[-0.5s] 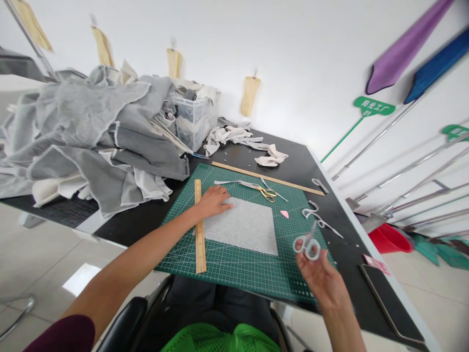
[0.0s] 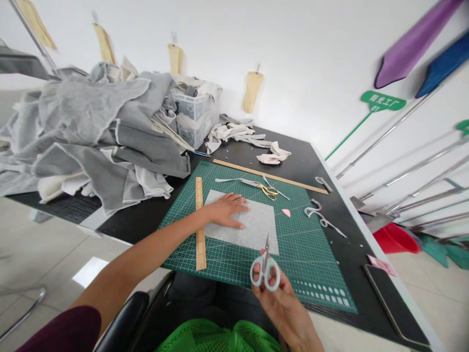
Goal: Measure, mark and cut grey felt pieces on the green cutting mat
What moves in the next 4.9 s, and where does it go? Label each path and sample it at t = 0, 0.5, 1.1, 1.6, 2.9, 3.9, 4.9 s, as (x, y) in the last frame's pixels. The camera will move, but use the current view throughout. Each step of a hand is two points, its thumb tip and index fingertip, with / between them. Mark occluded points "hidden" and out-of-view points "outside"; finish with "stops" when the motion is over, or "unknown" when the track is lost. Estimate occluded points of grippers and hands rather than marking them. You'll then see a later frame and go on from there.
white-handled scissors: (265, 267) (250, 319) (280, 287) (331, 248) stops
gold-handled scissors: (265, 189) (265, 189) (265, 189) (265, 189) (260, 190) (262, 196) (264, 198)
grey felt rectangle: (242, 222) (248, 232) (253, 234) (251, 239) stops
short wooden ruler: (200, 223) (200, 223) (200, 223) (200, 223) (211, 235) (205, 230) (193, 218)
left hand: (242, 228)/(250, 210) (250, 245)/(258, 221) (254, 250)/(265, 231) (243, 206)/(241, 199) (226, 188)/(219, 176) (214, 186)/(206, 175) (247, 218)/(248, 204)
right hand: (275, 279)/(265, 253) (254, 318)/(243, 299) (275, 284)/(276, 271) (329, 250)/(332, 248) (263, 204)/(264, 201) (269, 206)/(267, 201) (272, 208)/(273, 203)

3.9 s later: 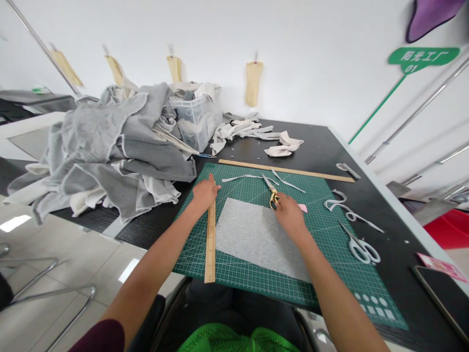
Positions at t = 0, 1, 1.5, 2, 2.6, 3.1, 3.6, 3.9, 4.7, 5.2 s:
gold-handled scissors: (273, 193) (274, 195) (274, 194) (278, 194) (265, 238) (268, 323) (266, 337) (260, 322) (257, 308) (258, 308)
grey felt rectangle: (260, 238) (262, 241) (260, 241) (249, 230) (245, 224) (250, 233) stops
short wooden ruler: (211, 233) (199, 222) stops
left hand: (220, 187)/(211, 176) (254, 217)/(256, 203) (253, 212)/(252, 208) (239, 204)/(234, 205) (251, 243)/(261, 209) (250, 254)/(264, 219) unknown
right hand: (280, 203)/(278, 198) (284, 204)/(284, 199) (282, 204)/(281, 198) (279, 190)/(282, 195) (276, 249)/(259, 231) outside/(258, 325) outside/(262, 337) (261, 332)/(259, 326) (258, 320)/(257, 318) (259, 320)/(258, 320)

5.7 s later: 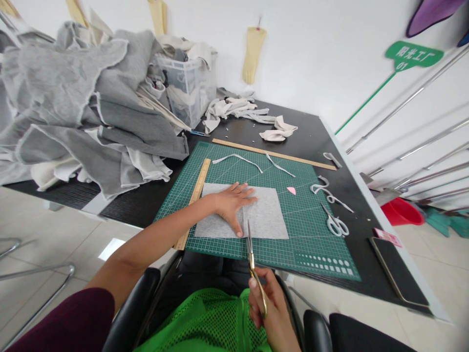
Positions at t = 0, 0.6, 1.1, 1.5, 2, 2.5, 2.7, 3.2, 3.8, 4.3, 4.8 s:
gold-handled scissors: (252, 269) (252, 269) (253, 271) (253, 272) (253, 271) (250, 259) (250, 259) (250, 259) (250, 262) (250, 260) (248, 252)
right hand: (252, 278)/(249, 278) (253, 280)/(250, 279) (253, 283)/(250, 280) (252, 285)/(248, 282) (254, 282)/(250, 282) (250, 267)/(250, 271) (251, 266)/(250, 272) (250, 268)/(249, 274) (249, 272)/(247, 275) (252, 268)/(250, 274) (250, 259)/(249, 267)

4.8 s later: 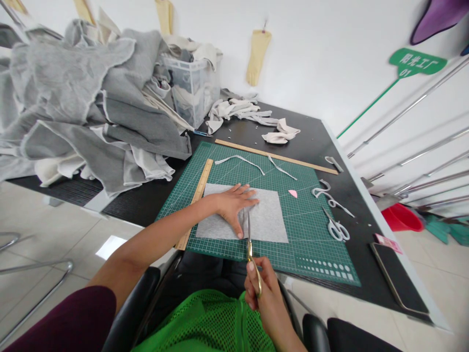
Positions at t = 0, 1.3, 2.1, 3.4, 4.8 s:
left hand: (238, 235)/(259, 201) (234, 224)/(250, 189) stops

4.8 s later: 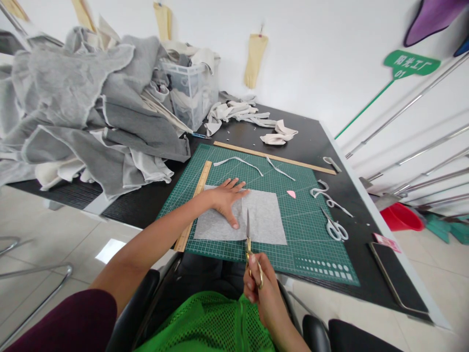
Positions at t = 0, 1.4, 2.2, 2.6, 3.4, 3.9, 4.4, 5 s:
right hand: (252, 256)/(250, 267) (249, 258)/(247, 266) (251, 247)/(249, 261) (251, 245)/(249, 258) (249, 247)/(249, 258) (248, 248)/(247, 259) (247, 251)/(246, 260) (250, 245)/(248, 259)

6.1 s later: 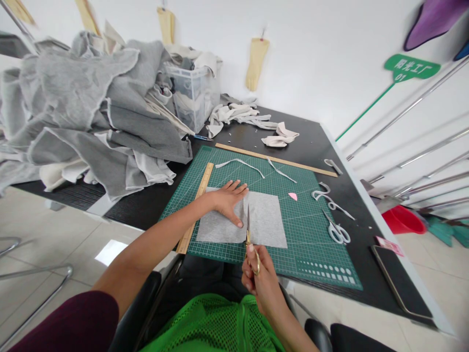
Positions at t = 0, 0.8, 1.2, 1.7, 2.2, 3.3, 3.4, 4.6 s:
gold-handled scissors: (248, 240) (248, 244) (252, 251) (254, 248) stops
grey felt rectangle: (242, 217) (243, 220) (244, 221) (247, 226) stops
right hand: (250, 244)/(248, 255) (249, 248)/(248, 257) (256, 258)/(254, 271) (257, 254)/(255, 269) (255, 248)/(256, 261) (257, 253)/(256, 264) (256, 254)/(255, 265) (258, 250)/(256, 262)

